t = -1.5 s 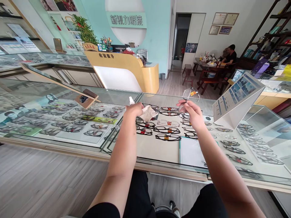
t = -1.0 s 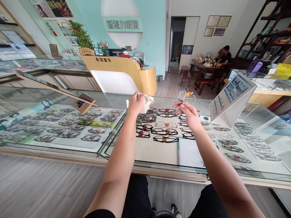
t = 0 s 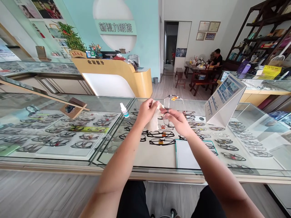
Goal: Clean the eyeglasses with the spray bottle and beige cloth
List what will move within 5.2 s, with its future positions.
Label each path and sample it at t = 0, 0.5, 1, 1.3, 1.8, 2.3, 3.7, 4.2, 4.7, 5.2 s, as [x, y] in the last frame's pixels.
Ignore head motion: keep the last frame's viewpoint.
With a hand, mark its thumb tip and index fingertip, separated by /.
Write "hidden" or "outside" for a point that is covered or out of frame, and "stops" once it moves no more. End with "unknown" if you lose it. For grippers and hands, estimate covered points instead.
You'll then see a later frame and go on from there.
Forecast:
beige cleaning cloth: [155, 117] [157, 112] [163, 104] [165, 103] [166, 102] [168, 105] [166, 106] [164, 108] [166, 109] [166, 107]
left hand: [159, 102]/[152, 108] [154, 97]/[152, 103] [161, 98]/[157, 105] [161, 99]/[162, 106] [168, 106]/[162, 101] [168, 107]/[167, 107] [170, 109]/[166, 111] [165, 102]/[165, 110] [163, 105]/[163, 109] [169, 113]/[167, 108]
right hand: [166, 113]/[162, 115] [164, 114]/[161, 119] [165, 112]/[163, 118] [165, 112]/[162, 119] [165, 112]/[162, 119] [166, 112]/[164, 120] [167, 113]/[164, 120] [163, 114]/[162, 123] [168, 112]/[166, 121] [168, 112]/[165, 120]

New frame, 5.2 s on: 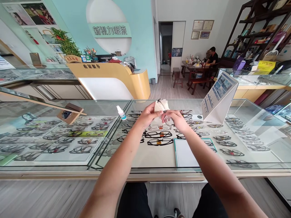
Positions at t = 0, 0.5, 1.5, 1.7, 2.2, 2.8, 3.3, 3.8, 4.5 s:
thin-framed eyeglasses: [164, 112] [164, 113] [164, 113] [164, 113] [167, 112] [166, 113] [165, 113] [166, 113] [170, 105]
left hand: [165, 113]/[163, 108] [165, 110]/[162, 109] [165, 108]/[162, 110] [161, 105]/[161, 111] [166, 112]/[164, 108] [160, 104]/[160, 111] [162, 105]/[159, 111] [166, 111]/[164, 109] [158, 102]/[162, 106]
right hand: [165, 112]/[162, 121] [163, 114]/[162, 122] [164, 115]/[163, 122] [164, 115]/[163, 123] [167, 112]/[166, 121] [167, 112]/[165, 122] [163, 114]/[163, 124] [165, 111]/[164, 122] [172, 105]/[167, 113]

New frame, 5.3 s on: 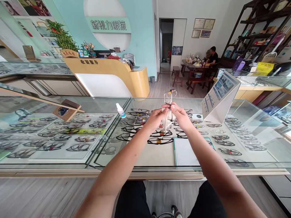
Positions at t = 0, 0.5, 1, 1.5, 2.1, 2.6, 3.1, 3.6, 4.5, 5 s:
right hand: [171, 105]/[162, 109] [170, 106]/[161, 110] [171, 104]/[162, 108] [172, 103]/[163, 107] [174, 102]/[164, 106] [172, 102]/[163, 105] [172, 104]/[164, 105] [169, 107]/[164, 110] [171, 104]/[167, 108] [173, 103]/[168, 108]

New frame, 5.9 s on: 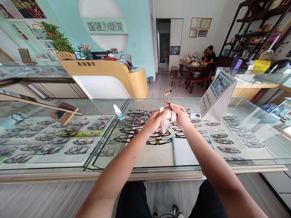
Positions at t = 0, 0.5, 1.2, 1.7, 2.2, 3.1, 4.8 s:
thin-framed eyeglasses: [168, 104] [167, 104] [167, 104] [166, 104] [175, 100] [165, 107] [165, 105]
beige cleaning cloth: [167, 116] [164, 117] [166, 116] [161, 116] [157, 117] [154, 111] [151, 111]
left hand: [168, 109]/[168, 117] [167, 108]/[168, 115] [173, 118]/[171, 115] [165, 106]/[165, 110] [156, 101]/[161, 105] [166, 111]/[158, 99] [162, 108]/[150, 101]
right hand: [170, 103]/[165, 108] [167, 106]/[163, 111] [169, 104]/[164, 110] [165, 107]/[165, 120] [176, 100]/[174, 105] [171, 110]/[170, 116] unknown

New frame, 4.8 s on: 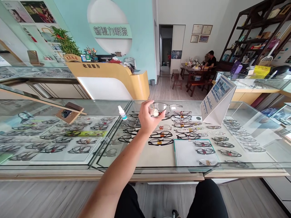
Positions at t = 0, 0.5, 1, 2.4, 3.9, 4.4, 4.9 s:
thin-framed eyeglasses: [167, 107] [168, 108] [169, 104] [174, 74] [170, 71] [172, 73] [173, 74]
beige cleaning cloth: [154, 113] [154, 113] [155, 110] [150, 90] [146, 88] [148, 90] [150, 90]
left hand: [164, 110]/[153, 102] [163, 110]/[153, 103] [164, 106]/[153, 97] [168, 82]/[147, 66] [163, 80]/[142, 62] [167, 81]/[142, 64] [167, 82]/[144, 64]

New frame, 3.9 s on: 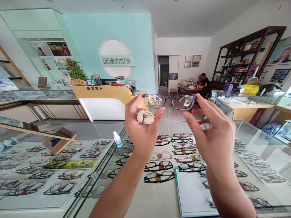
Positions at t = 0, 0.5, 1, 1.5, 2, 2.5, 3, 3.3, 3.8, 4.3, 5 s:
left hand: [162, 109]/[142, 94] [166, 110]/[142, 96] [167, 111]/[143, 96] [167, 112]/[143, 95] [167, 112]/[143, 95] [167, 112]/[143, 95] [162, 107]/[143, 94] [162, 106]/[143, 95] [162, 107]/[142, 95] [165, 109]/[140, 94] [162, 107]/[142, 93]
right hand: [187, 114]/[192, 94] [185, 111]/[189, 96] [184, 111]/[189, 101] [183, 111]/[188, 102] [182, 111]/[187, 102] [181, 111]/[186, 103] [183, 110]/[188, 93] [183, 110]/[188, 93] [184, 110]/[187, 95] [180, 111]/[184, 98] [186, 108]/[189, 97]

